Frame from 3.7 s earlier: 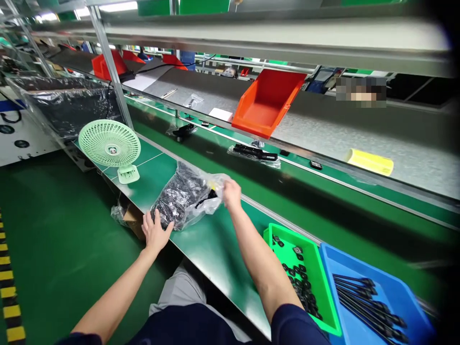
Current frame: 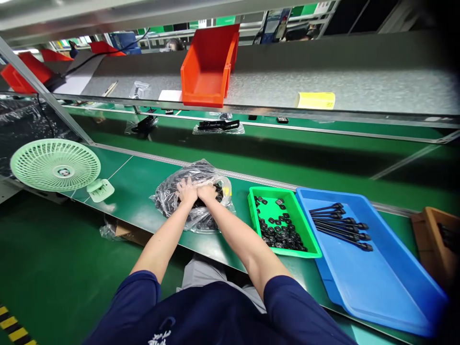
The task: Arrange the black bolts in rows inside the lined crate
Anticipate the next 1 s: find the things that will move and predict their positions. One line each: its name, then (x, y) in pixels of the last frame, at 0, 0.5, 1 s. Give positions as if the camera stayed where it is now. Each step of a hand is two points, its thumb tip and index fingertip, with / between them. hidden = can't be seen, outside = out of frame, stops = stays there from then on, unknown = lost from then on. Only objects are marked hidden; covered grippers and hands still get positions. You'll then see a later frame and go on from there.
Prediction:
left hand: (195, 184)/(189, 177) (190, 180)/(190, 174) (196, 178)/(200, 178)

